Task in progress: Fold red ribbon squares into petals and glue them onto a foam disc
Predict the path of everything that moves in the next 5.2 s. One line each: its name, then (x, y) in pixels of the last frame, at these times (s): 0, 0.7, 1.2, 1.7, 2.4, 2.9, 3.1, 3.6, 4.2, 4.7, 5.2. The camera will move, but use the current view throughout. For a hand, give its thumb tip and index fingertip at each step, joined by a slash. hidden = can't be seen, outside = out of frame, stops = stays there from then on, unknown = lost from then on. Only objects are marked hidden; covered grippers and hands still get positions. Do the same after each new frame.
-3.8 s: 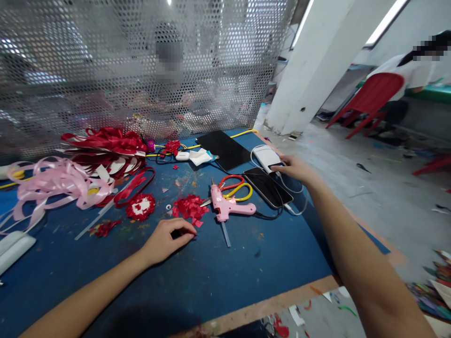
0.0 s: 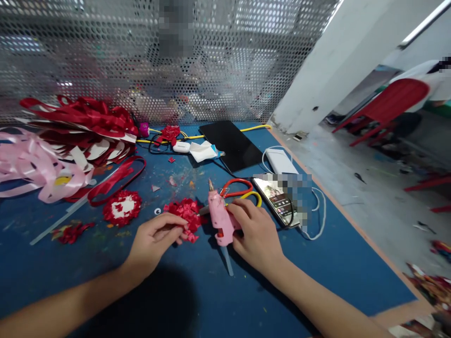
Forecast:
pink hot glue gun: (221, 219) (225, 242) (216, 249) (217, 249) (217, 248) (223, 221) (225, 208) (229, 213) stops
small red ribbon square: hidden (176, 215) (178, 217) (178, 216) (177, 216) (177, 216) (177, 218) (192, 258) (186, 235) (191, 248) (200, 271)
left hand: (184, 227)/(186, 222) (174, 210)/(170, 207) (179, 213)/(175, 213) (178, 214)/(176, 213) (177, 214)/(175, 213) (176, 215)/(175, 215) (176, 216)/(174, 215) (187, 252)/(195, 256) (184, 232)/(184, 229) (193, 249)/(189, 244) (203, 267)/(199, 263)
right hand: (235, 225)/(225, 208) (230, 226)/(221, 225) (220, 234)/(216, 238) (220, 234)/(217, 242) (221, 232)/(219, 242) (229, 220)/(225, 215) (232, 218)/(229, 200) (210, 261)/(206, 222) (208, 304)/(212, 299) (220, 252)/(225, 256) (210, 276)/(206, 280)

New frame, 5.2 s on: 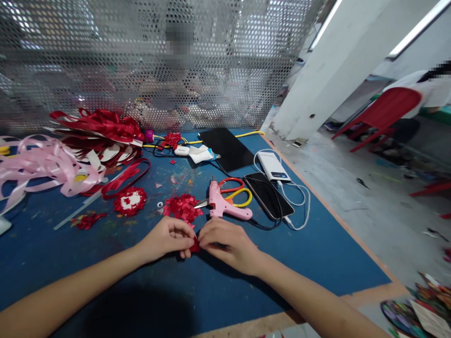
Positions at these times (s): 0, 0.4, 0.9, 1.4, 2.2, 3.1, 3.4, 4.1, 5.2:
small red ribbon square: (195, 245) (195, 245) (196, 243) (198, 240) (199, 240) (198, 243) (198, 242) (196, 239) (182, 227)
left hand: (198, 243)/(195, 242) (198, 243)/(195, 243) (199, 243)/(196, 241) (195, 239)/(196, 234) (193, 243)/(195, 231) (191, 241)/(194, 230) (190, 240)/(193, 228) (189, 238)/(190, 229) (178, 226)/(178, 219)
right hand: (203, 246)/(199, 249) (203, 248)/(198, 252) (203, 243)/(200, 249) (208, 241)/(206, 248) (207, 239)/(210, 239) (204, 244)/(207, 245) (204, 244)/(207, 245) (204, 242)/(207, 244) (213, 217)/(217, 219)

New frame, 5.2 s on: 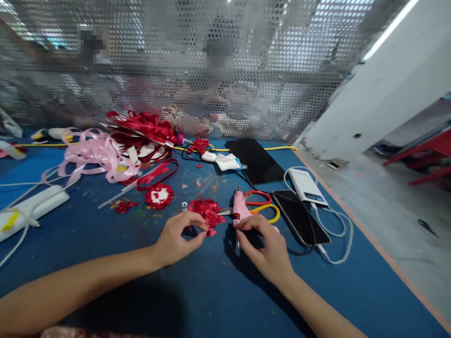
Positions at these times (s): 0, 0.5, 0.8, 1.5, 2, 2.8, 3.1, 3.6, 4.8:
pink hot glue gun: (242, 208) (242, 208) (242, 208) (242, 208) (242, 208) (242, 208) (242, 208) (243, 215) (238, 253)
left hand: (203, 230)/(204, 224) (156, 192)/(159, 189) (154, 192)/(160, 190) (188, 241)/(197, 216) (180, 219)/(185, 212) (177, 224)/(183, 221) (176, 225)/(183, 227) (176, 220)/(182, 219) (203, 203)/(203, 201)
right hand: (240, 229)/(244, 232) (242, 224)/(245, 226) (243, 223)/(246, 225) (247, 226)/(247, 230) (253, 219)/(253, 222) (253, 221)/(254, 223) (253, 218)/(254, 221) (257, 229)/(248, 212) (244, 238)/(232, 232)

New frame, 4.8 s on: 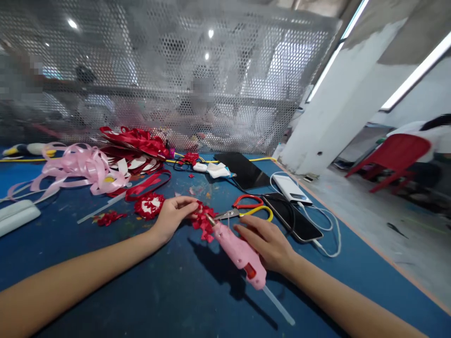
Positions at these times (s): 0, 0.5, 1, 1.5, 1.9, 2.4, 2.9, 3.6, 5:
pink hot glue gun: (240, 253) (231, 246) (230, 243) (229, 242) (230, 241) (233, 213) (238, 219) stops
small red ribbon square: (199, 206) (199, 209) (201, 211) (200, 212) (200, 211) (205, 220) (216, 247) (218, 247) (219, 252)
left hand: (199, 204)/(199, 204) (199, 207)/(199, 207) (200, 210)/(201, 208) (199, 210)/(201, 209) (200, 209)/(201, 209) (205, 220)/(206, 219) (216, 246)/(217, 245) (216, 245)/(220, 245) (215, 252)/(221, 246)
right hand: (243, 235)/(231, 232) (238, 232)/(235, 241) (235, 232)/(235, 241) (237, 232)/(235, 241) (235, 233)/(235, 239) (245, 223)/(237, 204) (227, 249)/(221, 249) (222, 244)/(223, 246) (222, 249)/(222, 254)

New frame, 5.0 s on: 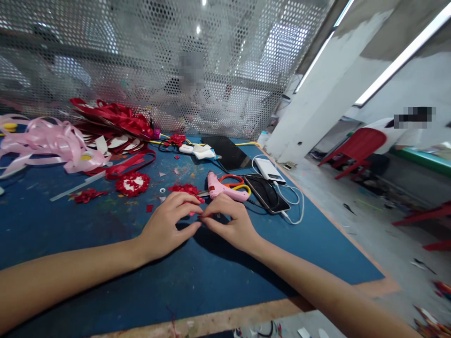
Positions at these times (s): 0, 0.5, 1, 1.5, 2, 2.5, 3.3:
small red ribbon square: (200, 218) (201, 216) (200, 217) (201, 212) (200, 217) (199, 223) (246, 174)
left hand: (197, 219)/(203, 213) (195, 213)/(198, 215) (195, 216)/(199, 214) (197, 214)/(199, 212) (195, 217)/(198, 218) (193, 220)/(195, 222) (192, 215)/(190, 208)
right hand: (203, 215)/(203, 219) (205, 216)/(203, 219) (205, 217)/(203, 220) (205, 212)/(205, 214) (204, 217)/(204, 222) (201, 220)/(202, 225) (248, 175)/(246, 178)

